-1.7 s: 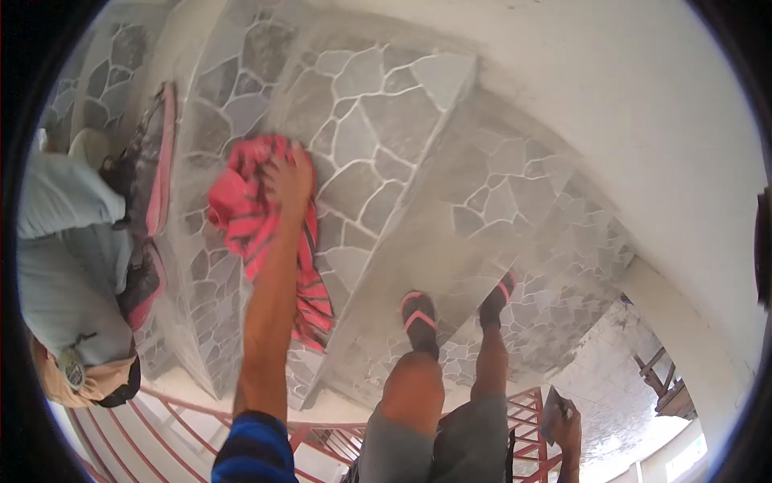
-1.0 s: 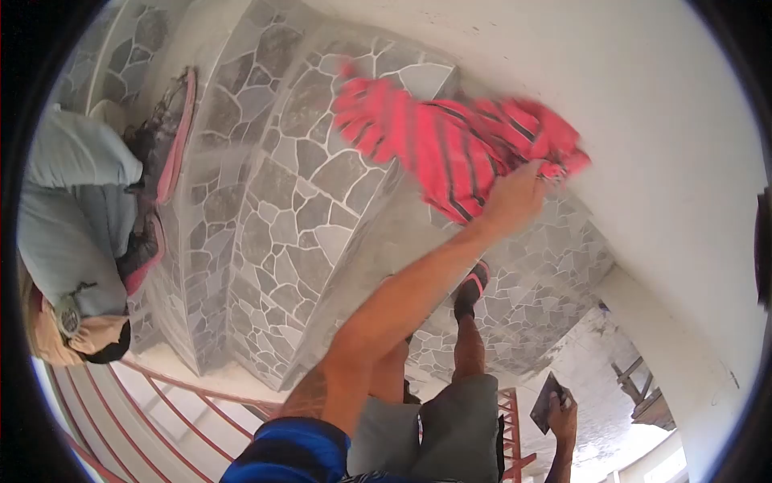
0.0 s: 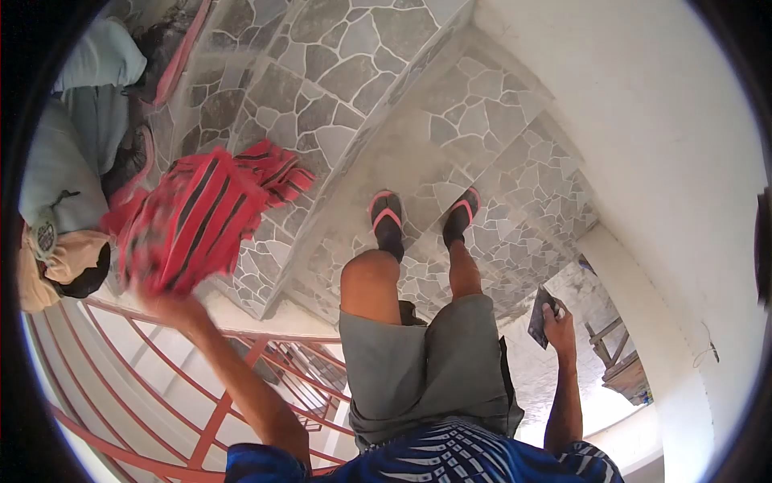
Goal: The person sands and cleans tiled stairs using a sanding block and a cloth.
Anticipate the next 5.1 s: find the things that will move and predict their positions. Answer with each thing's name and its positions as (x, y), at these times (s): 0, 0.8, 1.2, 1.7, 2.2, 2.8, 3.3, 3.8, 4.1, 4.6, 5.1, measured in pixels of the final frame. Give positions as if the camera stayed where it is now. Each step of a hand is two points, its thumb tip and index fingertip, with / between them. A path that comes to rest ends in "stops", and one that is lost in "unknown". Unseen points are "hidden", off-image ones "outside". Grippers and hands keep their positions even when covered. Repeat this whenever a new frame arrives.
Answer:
red striped cloth: (195, 217) (259, 156) (253, 161) (254, 163) (262, 158) (256, 155) (257, 161) (213, 195) (271, 175) (263, 170) (287, 138)
flat metal scraper: (543, 318) (407, 85) (358, 105) (342, 131) (301, 71) (374, 8) stops
left hand: (147, 265)/(140, 247) (282, 120)/(260, 113) (266, 125)/(252, 119) (263, 125)/(251, 121) (267, 120)/(253, 113) (271, 143)/(260, 138) (274, 128)/(257, 136) (172, 223)/(174, 203) (268, 195)/(275, 183) (302, 157)/(277, 149) (354, 109)/(330, 95)
right hand: (547, 305)/(546, 300) (403, 108)/(384, 88) (354, 122)/(342, 106) (329, 133)/(330, 124) (291, 78)/(297, 67) outside (350, 0)/outside outside outside stops

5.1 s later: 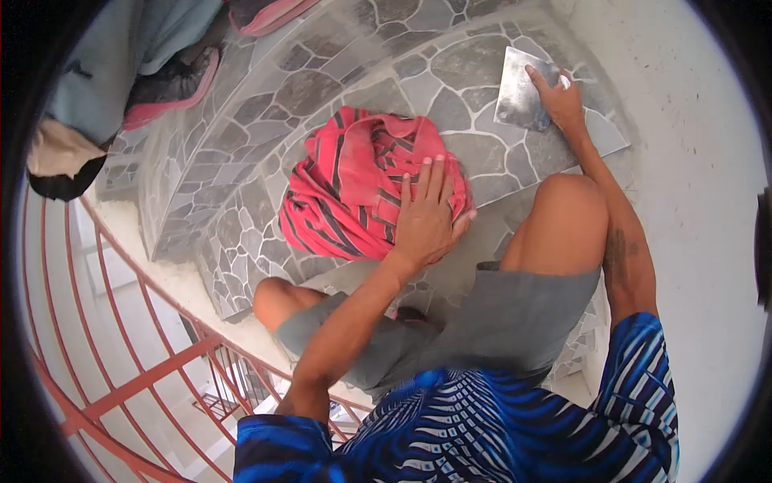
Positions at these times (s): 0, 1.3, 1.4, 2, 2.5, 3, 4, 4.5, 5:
red striped cloth: (368, 184) (374, 197) (364, 186) (330, 199) (352, 149) (390, 112) (374, 110) (268, 196) (315, 156)
left hand: (463, 200)/(443, 165) (451, 215)/(437, 178) (429, 189)/(412, 170) (369, 197)/(344, 165) (420, 134)/(412, 104) (472, 81)/(452, 44) (434, 78)/(424, 48) (301, 151)/(291, 134) (379, 107)/(355, 99)
right hand: (527, 69)/(558, 68) (522, 70)/(552, 69) (522, 71)/(552, 69) (525, 68)/(551, 67) (524, 67)/(542, 67) (527, 68)/(545, 67) (530, 71)/(541, 70) (531, 69)/(548, 69) (528, 66)/(540, 67)

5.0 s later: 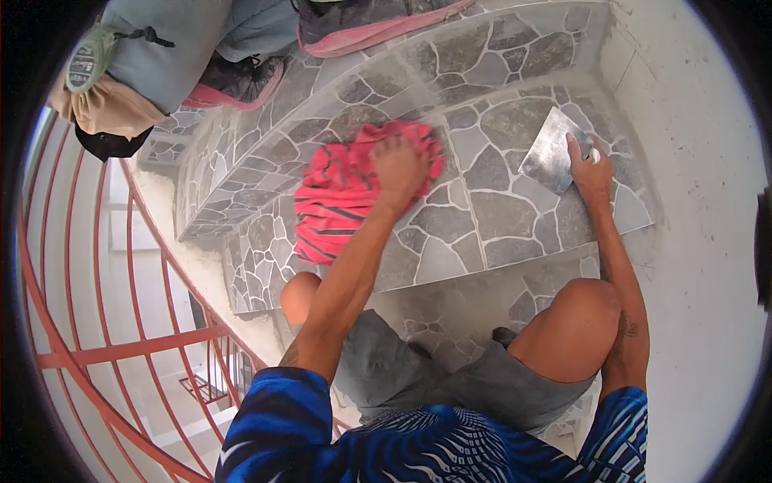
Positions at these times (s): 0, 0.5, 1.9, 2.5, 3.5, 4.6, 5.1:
red striped cloth: (358, 187) (413, 163) (368, 139) (351, 146) (378, 165) (339, 199) (337, 202)
flat metal scraper: (557, 151) (559, 152) (558, 149) (561, 151) (564, 152) (488, 96) (443, 110)
left hand: (426, 153)/(405, 140) (462, 135)/(454, 115) (427, 108)/(444, 86) (382, 113)/(408, 78) (435, 135)/(458, 114) (402, 195)/(401, 164) (403, 195)/(398, 164)
right hand: (570, 137)/(582, 137) (573, 139)/(583, 140) (570, 137)/(581, 139) (576, 140)/(585, 142) (580, 142)/(591, 140) (488, 105)/(490, 92) (454, 117)/(443, 110)

